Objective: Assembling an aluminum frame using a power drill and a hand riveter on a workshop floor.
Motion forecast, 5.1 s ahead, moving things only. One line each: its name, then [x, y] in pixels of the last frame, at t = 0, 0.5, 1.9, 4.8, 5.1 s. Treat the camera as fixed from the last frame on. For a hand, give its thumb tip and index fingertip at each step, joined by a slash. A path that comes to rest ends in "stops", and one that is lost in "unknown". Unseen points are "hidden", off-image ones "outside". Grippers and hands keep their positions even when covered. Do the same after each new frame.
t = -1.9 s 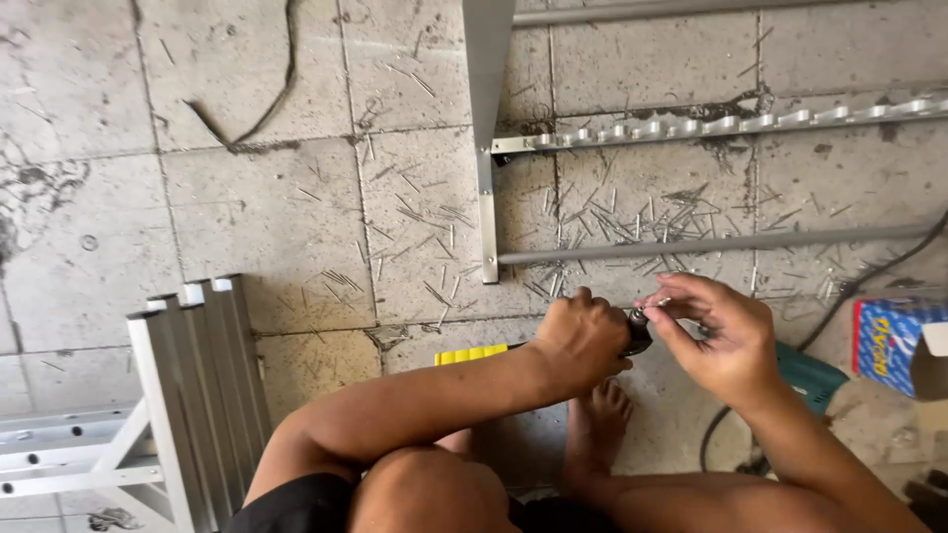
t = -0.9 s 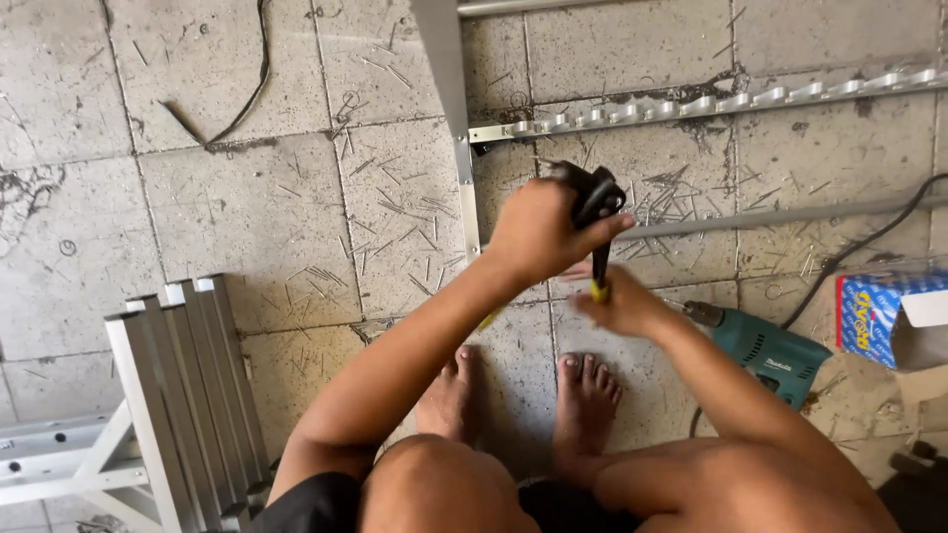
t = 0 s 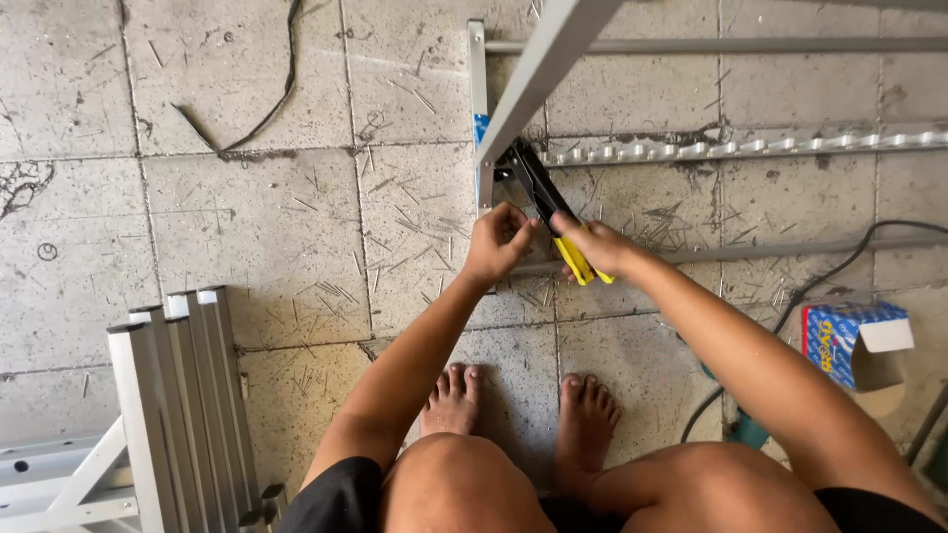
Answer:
left hand: [536, 223]/[527, 228] [524, 169]/[565, 197] [517, 168]/[557, 192] [439, 279]/[422, 260] [464, 295]/[431, 237]
right hand: [556, 221]/[567, 256] [588, 262]/[600, 240] [543, 266]/[559, 269] [813, 332]/[839, 304] [543, 236]/[539, 224]

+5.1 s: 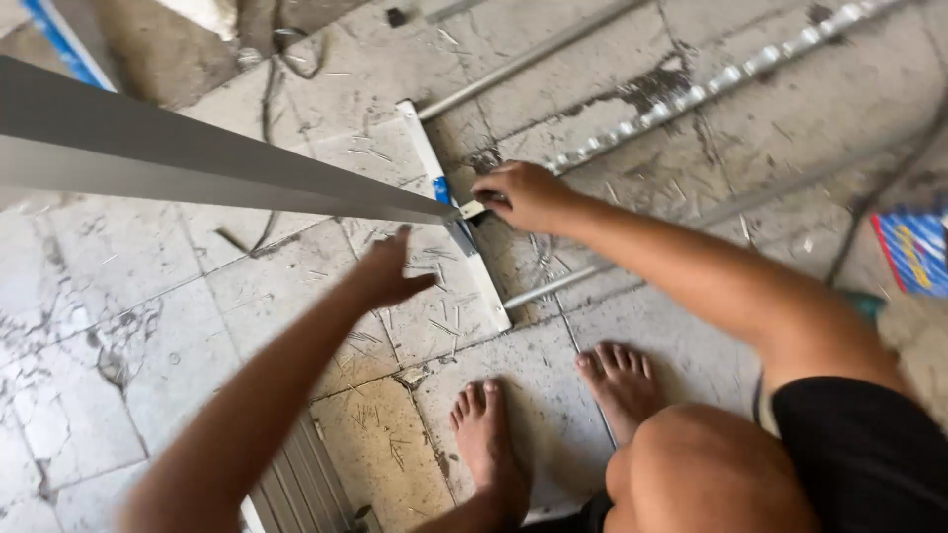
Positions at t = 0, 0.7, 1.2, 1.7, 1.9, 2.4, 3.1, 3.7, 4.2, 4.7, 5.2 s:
teal power drill: [862, 306] [862, 306] [862, 306] [862, 306] [862, 306] [862, 306] [808, 333] [815, 327] [596, 204] [559, 210] [558, 218]
left hand: [440, 283]/[404, 241] [473, 257]/[442, 241] [469, 257]/[438, 239] [467, 254]/[438, 237] [471, 254]/[437, 237] [455, 224]/[444, 223] [454, 216]/[444, 225] [455, 212]/[450, 233] [453, 217]/[443, 232] [454, 227]/[434, 224] [455, 229]/[427, 229]
right hand: [493, 208]/[486, 198] [471, 221]/[458, 202] [466, 218]/[455, 205] [467, 213]/[445, 200] [465, 222]/[447, 209] [457, 222]/[446, 214] [830, 370]/[874, 320] [835, 372]/[821, 348] [630, 242]/[627, 195] [594, 234]/[577, 179] [597, 241]/[576, 186]

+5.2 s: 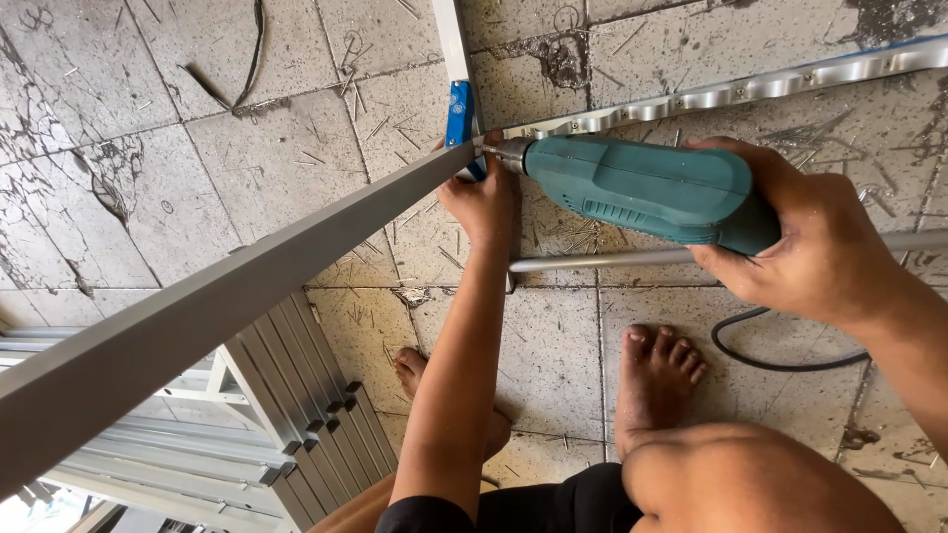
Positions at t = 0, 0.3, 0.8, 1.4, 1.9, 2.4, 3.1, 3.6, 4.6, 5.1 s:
teal power drill: [649, 188] [645, 182] [596, 149] [647, 184] [642, 182] [638, 182] [656, 187] [655, 183] [630, 197] [634, 193]
left hand: [498, 144]/[460, 135] [500, 144]/[456, 130] [507, 147]/[480, 129] [503, 154]/[485, 138] [503, 153]/[482, 141] [501, 149]/[487, 155] [505, 144]/[495, 150] stops
right hand: [697, 244]/[700, 155] [702, 235]/[691, 137] [681, 166]/[610, 60] [714, 227]/[679, 132] [704, 218]/[685, 136] [696, 220]/[681, 143] [693, 237]/[707, 151] [687, 237]/[716, 160] [677, 234]/[681, 152] [673, 229]/[680, 145]

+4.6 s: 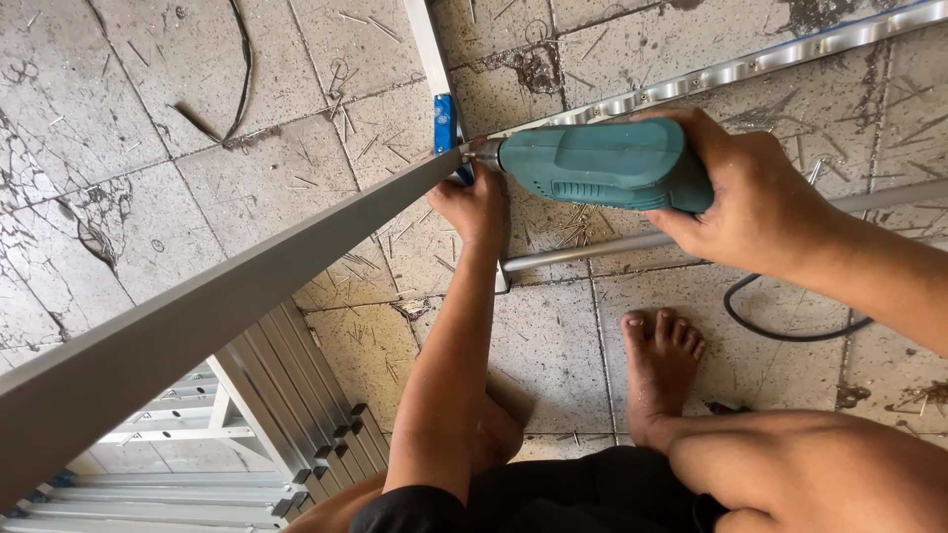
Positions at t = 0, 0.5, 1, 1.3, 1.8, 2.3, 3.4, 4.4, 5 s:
teal power drill: [600, 166] [603, 160] [634, 163] [621, 166] [624, 156] [621, 163] [556, 153] [552, 152] [542, 154]
left hand: [483, 148]/[467, 149] [486, 152]/[470, 150] [478, 140]/[473, 153] [474, 139]/[472, 152] [474, 141]/[471, 153] [472, 139]/[467, 150] [467, 139]/[466, 153] [461, 138]/[464, 152] [459, 136]/[464, 154]
right hand: [650, 203]/[642, 124] [646, 199]/[641, 118] [691, 207]/[677, 119] [678, 203]/[656, 120] [677, 199]/[660, 114] [681, 204]/[657, 118] [650, 168]/[568, 101] [639, 164]/[564, 106] [628, 168]/[550, 108]

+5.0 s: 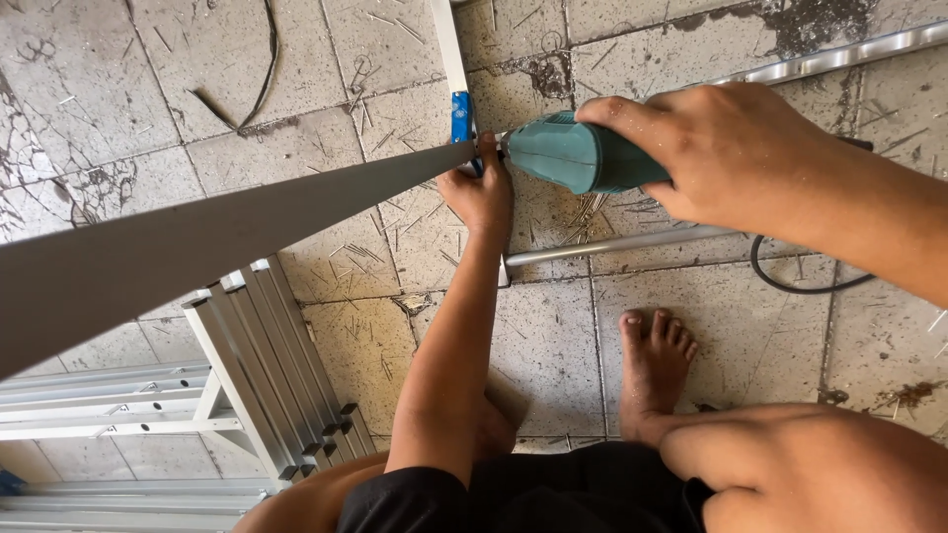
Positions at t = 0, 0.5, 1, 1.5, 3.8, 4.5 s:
hand riveter with yellow grips: hidden hidden hidden [813, 495] [560, 329] [530, 351]
teal power drill: [578, 154] [598, 163] [793, 316] [849, 316] stops
left hand: [488, 133]/[490, 153] [487, 131]/[487, 152] [484, 122]/[458, 132] [495, 122]/[469, 126] [627, 330]/[608, 307] [598, 339]/[586, 319]
right hand: [660, 173]/[595, 108] [683, 175]/[627, 114] [806, 345]/[811, 315] [929, 407]/[947, 410] outside [624, 283]/[602, 264]

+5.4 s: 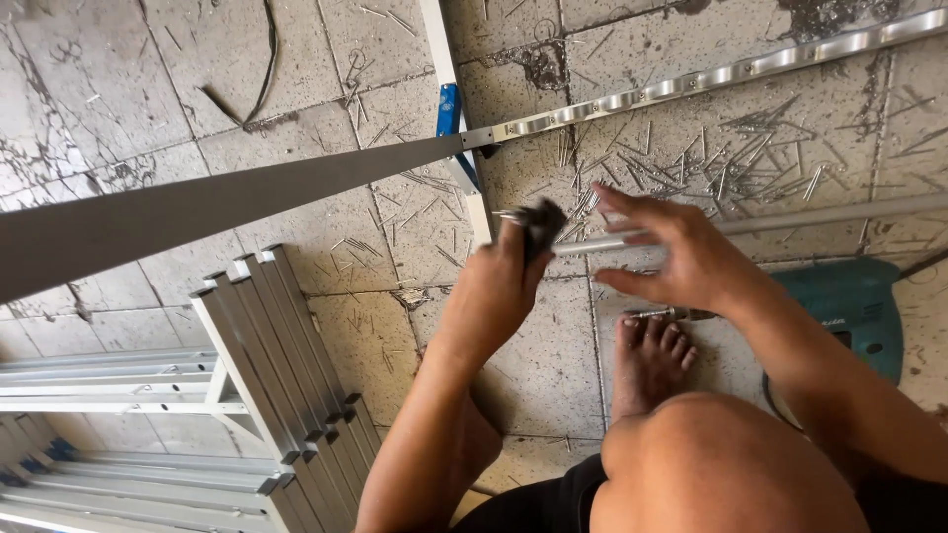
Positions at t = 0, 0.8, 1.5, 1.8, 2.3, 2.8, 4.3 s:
hand riveter with yellow grips: [526, 244] [537, 201] [534, 198] [542, 192] [537, 182] [537, 185] [565, 189]
small aluminum rivet: [504, 215] [479, 128] [465, 127] [464, 127] hidden hidden hidden
left hand: [551, 252]/[527, 244] [490, 164]/[432, 155] [482, 131]/[438, 117] [483, 134]/[442, 118] [498, 137]/[453, 128] [504, 112]/[435, 136] [527, 150]/[483, 165]
right hand: [598, 278]/[584, 205] [531, 268]/[540, 280] [523, 259]/[534, 273] [536, 249]/[531, 251] [533, 246]/[539, 249] [539, 258]/[546, 235] [555, 276]/[557, 269]

